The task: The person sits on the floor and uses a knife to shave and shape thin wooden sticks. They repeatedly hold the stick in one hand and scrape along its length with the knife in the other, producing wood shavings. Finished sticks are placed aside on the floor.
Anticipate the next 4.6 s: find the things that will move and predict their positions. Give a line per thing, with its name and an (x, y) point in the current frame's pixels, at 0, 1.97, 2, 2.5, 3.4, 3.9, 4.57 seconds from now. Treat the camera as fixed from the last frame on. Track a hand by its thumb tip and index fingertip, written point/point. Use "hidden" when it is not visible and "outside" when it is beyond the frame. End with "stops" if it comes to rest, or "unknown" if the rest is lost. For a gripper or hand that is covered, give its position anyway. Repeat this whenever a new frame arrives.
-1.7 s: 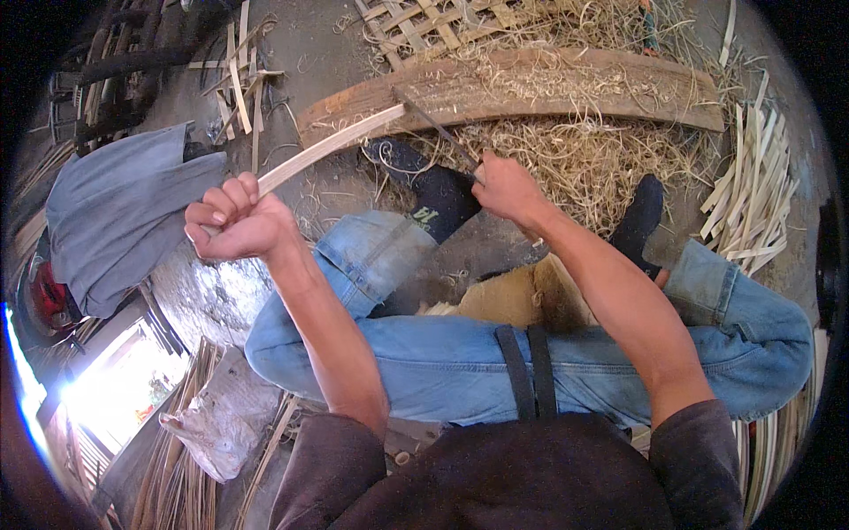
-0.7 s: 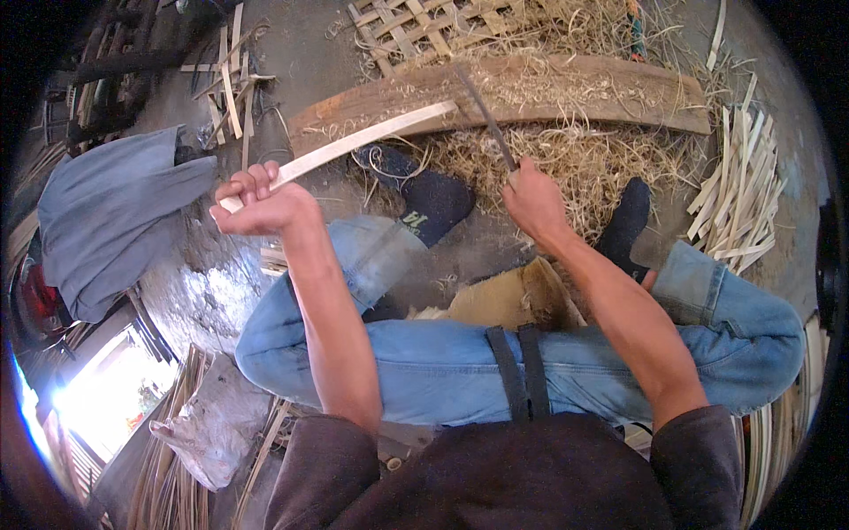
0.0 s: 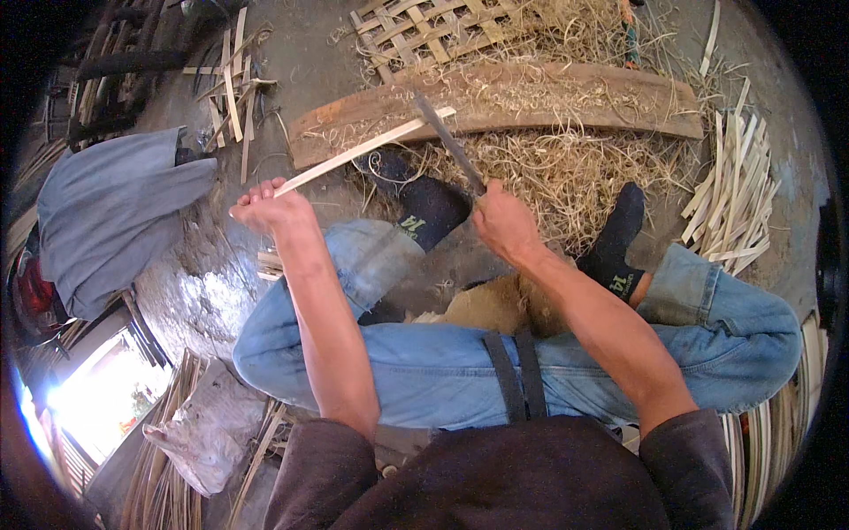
knife with wooden handle: (470, 172) (487, 177) (487, 177) (487, 177) (515, 169) (561, 140) (558, 197)
left hand: (235, 203)/(245, 199) (241, 165)/(234, 153) (246, 161)/(239, 147) (160, 197)/(161, 177) (302, 258)/(290, 264) (302, 256)/(295, 265) (189, 307)/(199, 300)
right hand: (481, 209)/(493, 200) (779, 256)/(772, 254) (761, 262)/(754, 262) (681, 160)/(681, 157) (586, 217)/(587, 175) (609, 194)/(620, 165) (584, 232)/(578, 213)

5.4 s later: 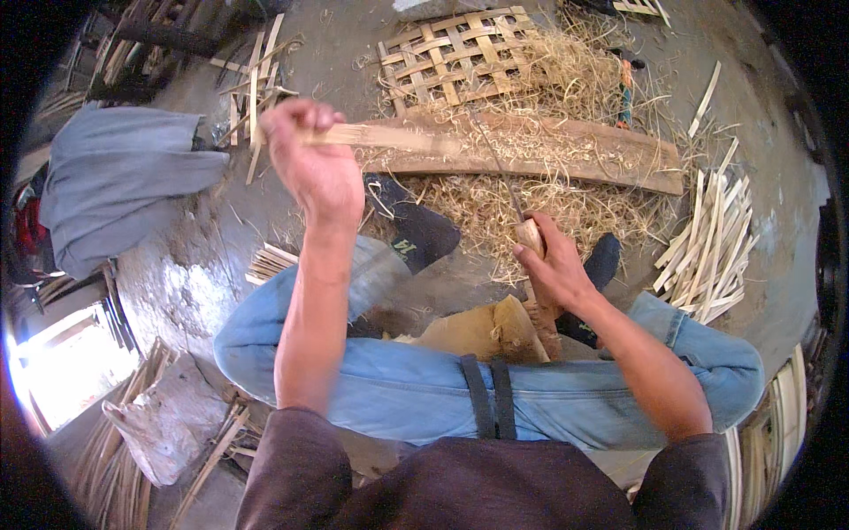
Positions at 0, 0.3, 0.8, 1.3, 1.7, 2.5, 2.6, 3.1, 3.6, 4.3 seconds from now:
knife with wooden handle: (517, 208) (496, 214) (483, 224) (485, 199) (442, 230) (413, 217) (405, 216) (437, 205) (464, 206) (428, 203)
thin flat bamboo stick with a node: (385, 136) (400, 162) (386, 172) (384, 164) (371, 159) (364, 166) (358, 170) (363, 171) stops
left hand: (258, 115)/(299, 113) (295, 137)/(328, 134) (240, 214)/(306, 141) (248, 171)/(269, 153) (245, 176)/(271, 163) (258, 196)/(288, 198) (240, 200)/(276, 200) (250, 203)/(280, 200) (246, 192)/(276, 192) (245, 196)/(278, 194)
right hand: (517, 250)/(524, 220) (511, 262)/(518, 226) (486, 262)/(496, 235) (498, 240)/(512, 220) (492, 320)/(496, 259) (427, 251)/(435, 225) (429, 254)/(438, 230) (449, 238)/(464, 224) (473, 236)/(485, 226) (445, 238)/(458, 226)

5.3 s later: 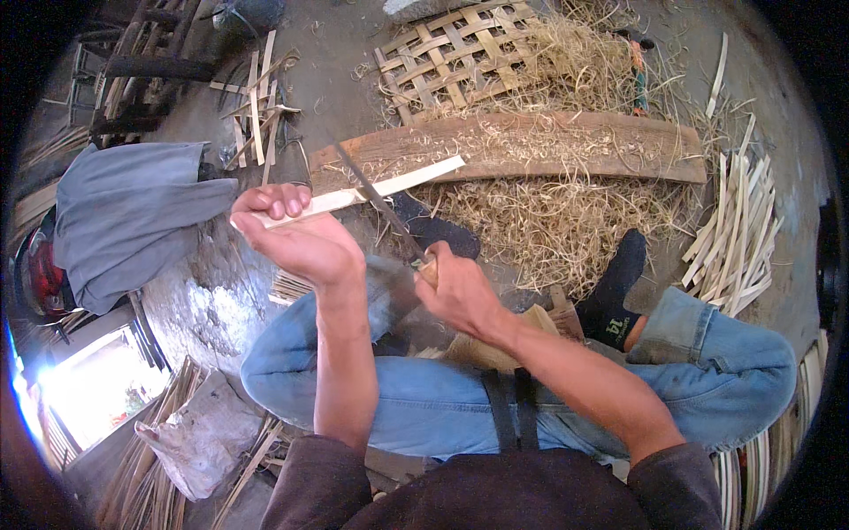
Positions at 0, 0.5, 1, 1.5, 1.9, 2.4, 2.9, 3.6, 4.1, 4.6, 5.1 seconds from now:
knife with wooden handle: (405, 235) (452, 214) (465, 199) (480, 200) (499, 209) (433, 219) (476, 202) (495, 208) (476, 214) (435, 227) (473, 217)
thin flat bamboo stick with a node: (348, 197) (363, 188) (363, 182) (359, 177) (357, 195) (366, 192) (384, 186) (382, 190) (361, 194) stops
left hand: (224, 217)/(260, 201) (237, 216)/(267, 201) (230, 209)/(259, 200) (217, 214)/(249, 202) (229, 258)/(287, 208) (232, 275)/(296, 219) (247, 283)/(315, 217) (255, 282)/(322, 218) (227, 266)/(289, 212) (220, 258)/(280, 209) (215, 249)/(277, 204)
right hand: (417, 273)/(436, 254) (452, 250)/(469, 233) (476, 233)/(488, 221) (492, 238)/(506, 228) (509, 239)/(521, 228) (448, 257)/(457, 237) (482, 233)/(493, 219) (502, 241)/(512, 227) (484, 250)/(501, 240) (452, 264)/(467, 254) (486, 247)/(498, 239)

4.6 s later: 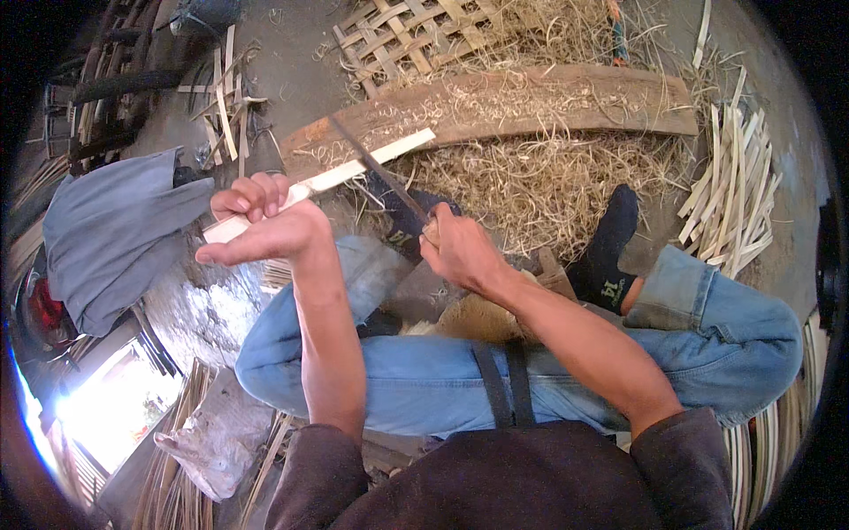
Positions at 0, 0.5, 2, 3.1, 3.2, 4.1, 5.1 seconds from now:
knife with wooden handle: (413, 208) (453, 194) (459, 189) (426, 200) (416, 206) (448, 191) (415, 202)
left hand: (192, 270)/(246, 211) (186, 262)/(242, 207) (195, 279)/(253, 212) (187, 279)/(235, 214) (187, 276)/(236, 211) (190, 251)/(240, 207) (195, 236)/(229, 211)
right hand: (432, 245)/(448, 234) (469, 224)/(481, 215) (470, 221)/(485, 213) (438, 235)/(455, 225) (433, 235)/(451, 228) (450, 232)/(467, 221) (440, 236)/(454, 223)

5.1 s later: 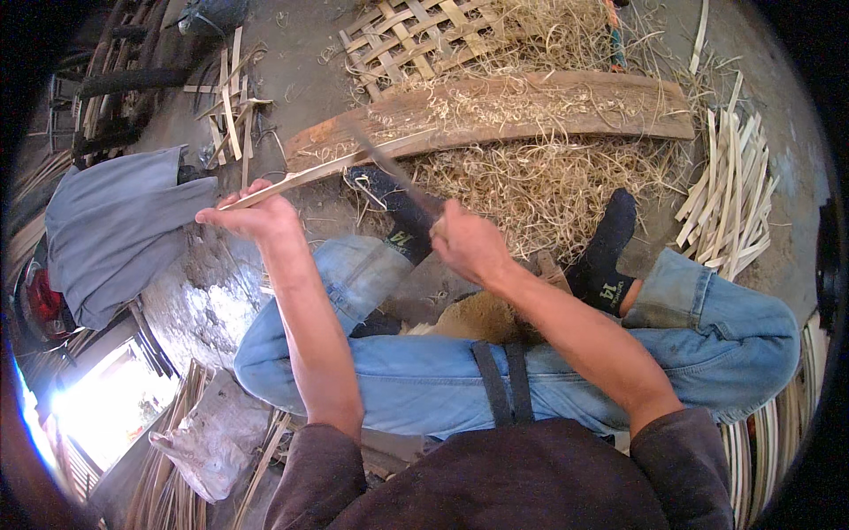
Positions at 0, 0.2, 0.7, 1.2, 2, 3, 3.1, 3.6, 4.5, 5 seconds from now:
knife with wooden handle: (417, 197) (446, 186) (474, 179) (386, 214) (366, 225) (468, 181) (467, 175) (453, 191) (558, 122) (558, 66)
thin flat bamboo stick with a node: (322, 168) (319, 171) (323, 174) (320, 169) (323, 174) (281, 187) (297, 179) (307, 184) (369, 160) (464, 131)
left hand: (197, 227)/(232, 202) (195, 226)/(230, 202) (201, 226)/(228, 201) (182, 230)/(231, 196) (189, 221)/(220, 205) (165, 255)/(191, 238) (168, 244)/(194, 227) (189, 219)/(209, 203) (223, 203)/(227, 200) (421, 139)/(409, 101)
right hand: (441, 231)/(455, 218) (460, 225)/(471, 215) (476, 214)/(490, 204) (400, 257)/(422, 242) (397, 260)/(410, 236) (481, 213)/(493, 202) (474, 212)/(486, 201) (456, 222)/(470, 213) (519, 126)/(532, 124) (498, 106)/(515, 72)

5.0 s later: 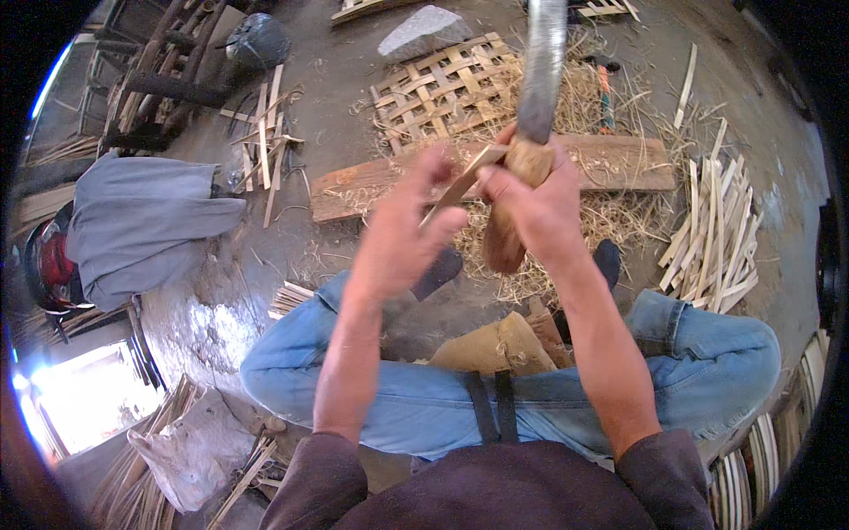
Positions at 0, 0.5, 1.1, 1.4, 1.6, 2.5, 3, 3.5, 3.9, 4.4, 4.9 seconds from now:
knife with wooden handle: (533, 132) (413, 239) (435, 211) (426, 224) (427, 230) (375, 263) (387, 245) (432, 223) (413, 236) (412, 239) (442, 219)
thin flat bamboo stick with a node: (462, 183) (314, 185) (344, 192) (334, 210) (336, 207) (350, 199) (349, 207) (354, 202) (361, 199) (356, 206) (366, 206)
left hand: (429, 187)/(422, 158) (258, 189)/(248, 170) (248, 209)/(261, 181) (226, 242)/(264, 218) (225, 248)/(270, 225) (219, 263)/(270, 233) (239, 255)/(288, 229) (232, 245)/(278, 222) (248, 237)/(295, 224) (268, 226)/(307, 221) (274, 221)/(313, 219)
right hand: (487, 164)/(502, 138) (449, 320)/(461, 255) (445, 253)/(458, 232) (436, 259)/(449, 243) (439, 264)/(448, 248) (400, 294)/(409, 273) (423, 271)/(434, 257) (447, 252)/(459, 244) (427, 258)/(444, 247) (439, 258)/(451, 247) (455, 257)/(466, 248)

